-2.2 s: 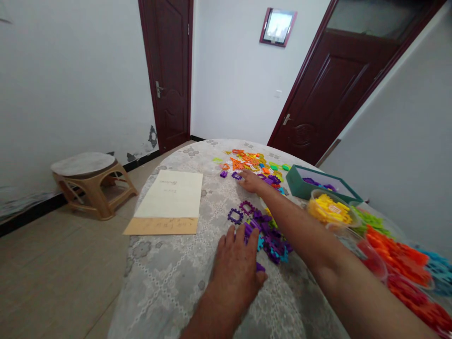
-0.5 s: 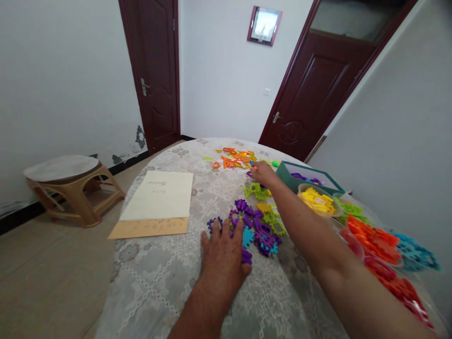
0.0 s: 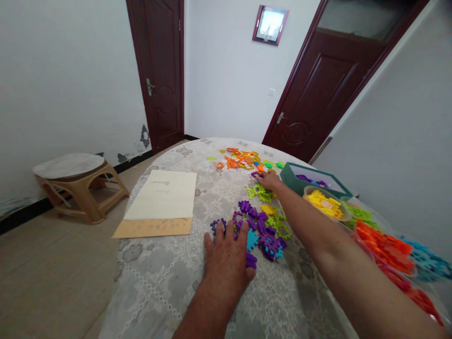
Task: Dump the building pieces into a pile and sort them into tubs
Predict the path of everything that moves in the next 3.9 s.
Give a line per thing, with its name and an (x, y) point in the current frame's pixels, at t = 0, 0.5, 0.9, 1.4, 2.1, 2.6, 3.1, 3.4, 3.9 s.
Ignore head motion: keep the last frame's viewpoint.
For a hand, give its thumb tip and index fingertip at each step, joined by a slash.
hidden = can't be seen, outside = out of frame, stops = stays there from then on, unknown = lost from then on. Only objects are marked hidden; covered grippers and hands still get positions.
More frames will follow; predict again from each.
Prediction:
purple frame pieces: (257, 175) (260, 179) (261, 189) (262, 183) (256, 186) (256, 194) (259, 206) (262, 216) (262, 216)
cluster of lime green pieces: (261, 193) (261, 193) (256, 207) (263, 222) (263, 222) (267, 226) (291, 256) (316, 287) (317, 249)
left hand: (252, 270)/(246, 223) (252, 268)/(247, 224) (251, 269)/(247, 223) (251, 272)/(249, 225) (251, 271)/(248, 224) (253, 273)/(244, 221) (249, 278)/(247, 226) (252, 274)/(249, 228) (259, 264)/(257, 236)
right hand: (257, 177)/(260, 175) (257, 181)/(261, 177) (256, 196)/(260, 192) (268, 177)/(272, 176) (254, 182)/(258, 180) (252, 191)/(253, 187) unknown

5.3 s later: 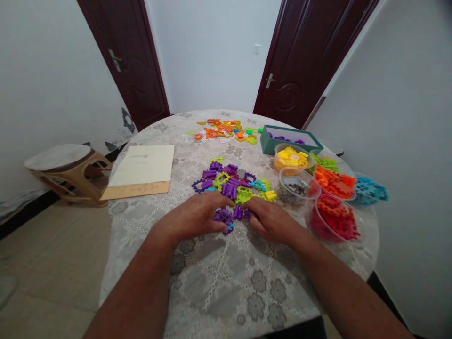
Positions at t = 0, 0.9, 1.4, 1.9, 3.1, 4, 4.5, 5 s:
blue square frame piece: (230, 226) (234, 214) (227, 224) (227, 224) (227, 224) (227, 225) (232, 209) (230, 206)
purple ridged piece: (240, 213) (238, 210) (237, 208) (242, 213) (285, 133) hidden hidden hidden
left hand: (225, 225)/(235, 207) (228, 222)/(234, 210) (223, 196)/(222, 202) (222, 191)/(223, 178) (197, 180)/(197, 177) (199, 204)/(200, 191) (195, 204)/(201, 192) (204, 195)/(205, 193)
right hand: (251, 217)/(242, 213) (241, 222)/(239, 216) (241, 215)/(241, 215) (240, 216)/(237, 212) unknown

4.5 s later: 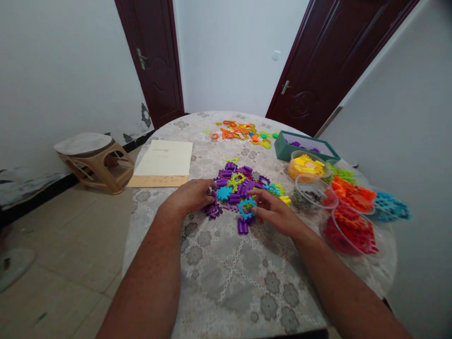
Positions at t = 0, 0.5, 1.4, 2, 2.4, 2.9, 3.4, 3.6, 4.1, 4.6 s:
blue gear piece: (225, 193) (225, 188) (246, 187) (244, 184) (247, 187) (248, 186) (265, 187) (340, 171) (385, 195) (393, 199)
left hand: (212, 200)/(218, 189) (222, 192)/(221, 190) (248, 189)/(247, 185) (247, 186)/(245, 180) (249, 188)/(248, 184) (255, 187)/(249, 176) (264, 194)/(258, 180) (262, 187)/(253, 176) (257, 187)/(250, 179) (250, 183)/(244, 176)
right hand: (252, 211)/(247, 198) (251, 206)/(248, 199) (264, 192)/(261, 181) (270, 194)/(268, 191) (272, 194)/(268, 181) (254, 196)/(254, 188) (274, 189)/(270, 181) (347, 174)/(344, 162) (392, 194)/(391, 187) (411, 194)/(410, 190)

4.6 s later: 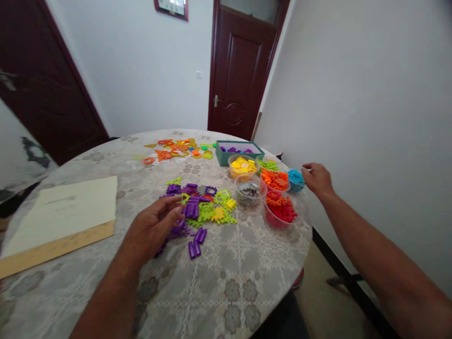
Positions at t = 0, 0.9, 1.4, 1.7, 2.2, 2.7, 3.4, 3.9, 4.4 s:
handful of purple ridged pieces: (197, 244) (197, 244) (194, 250) (196, 255) (203, 226) (202, 232) (205, 236) (206, 235) (203, 225)
dark purple toothed frame: hidden (143, 256) (143, 256) (143, 256) (143, 256) (151, 252) (157, 241) (183, 225) (193, 222)
left hand: (182, 208)/(180, 201) (149, 215)/(148, 205) (145, 229)/(150, 222) (151, 244)/(155, 228) (150, 234)/(151, 235) (155, 254)/(158, 241) (165, 250)/(168, 236) (198, 227)/(198, 216) (213, 235)/(202, 210)
right hand: (301, 170)/(300, 167) (211, 221)/(208, 210) (197, 259)/(185, 243) (195, 266)/(186, 259) (207, 230)/(201, 222) (201, 242)/(191, 228) (201, 242)/(196, 236) (199, 219)/(192, 216) (199, 224)/(191, 217)

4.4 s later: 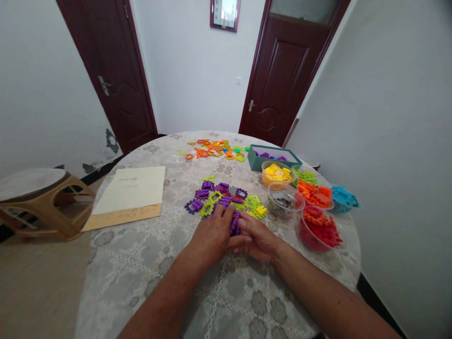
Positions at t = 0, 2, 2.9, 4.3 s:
handful of purple ridged pieces: (235, 224) (266, 155) hidden hidden
bunch of purple ridged blocks: (222, 209) (222, 209) (221, 214) (222, 221)
left hand: (246, 236)/(236, 209) (206, 200)/(208, 190) (212, 226)/(212, 216) (214, 224)/(222, 217)
right hand: (237, 222)/(227, 213) (267, 140)/(268, 139) (223, 222)/(221, 205) (219, 220)/(219, 221)

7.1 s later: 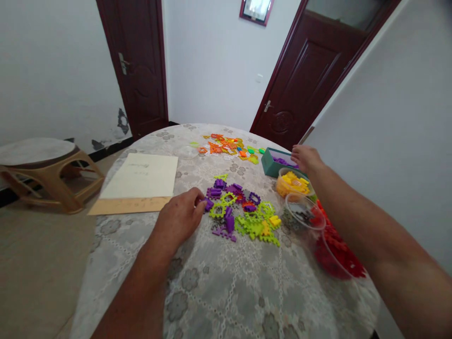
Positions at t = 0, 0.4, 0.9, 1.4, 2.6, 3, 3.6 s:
small bunch of purple pieces: (230, 220) (229, 220) (260, 200) (251, 207) (259, 220) (259, 221) (247, 232)
left hand: (204, 202)/(203, 202) (185, 186)/(184, 187) (190, 186)/(190, 186) (199, 191)/(198, 191) (231, 223)/(231, 217) (233, 213)/(232, 212) (245, 216)/(243, 219)
right hand: (288, 149)/(291, 147) (230, 227)/(230, 215) (258, 204)/(252, 200) (253, 213)/(249, 209) (250, 206)/(248, 208) (252, 204)/(249, 205) (245, 214)/(238, 212)

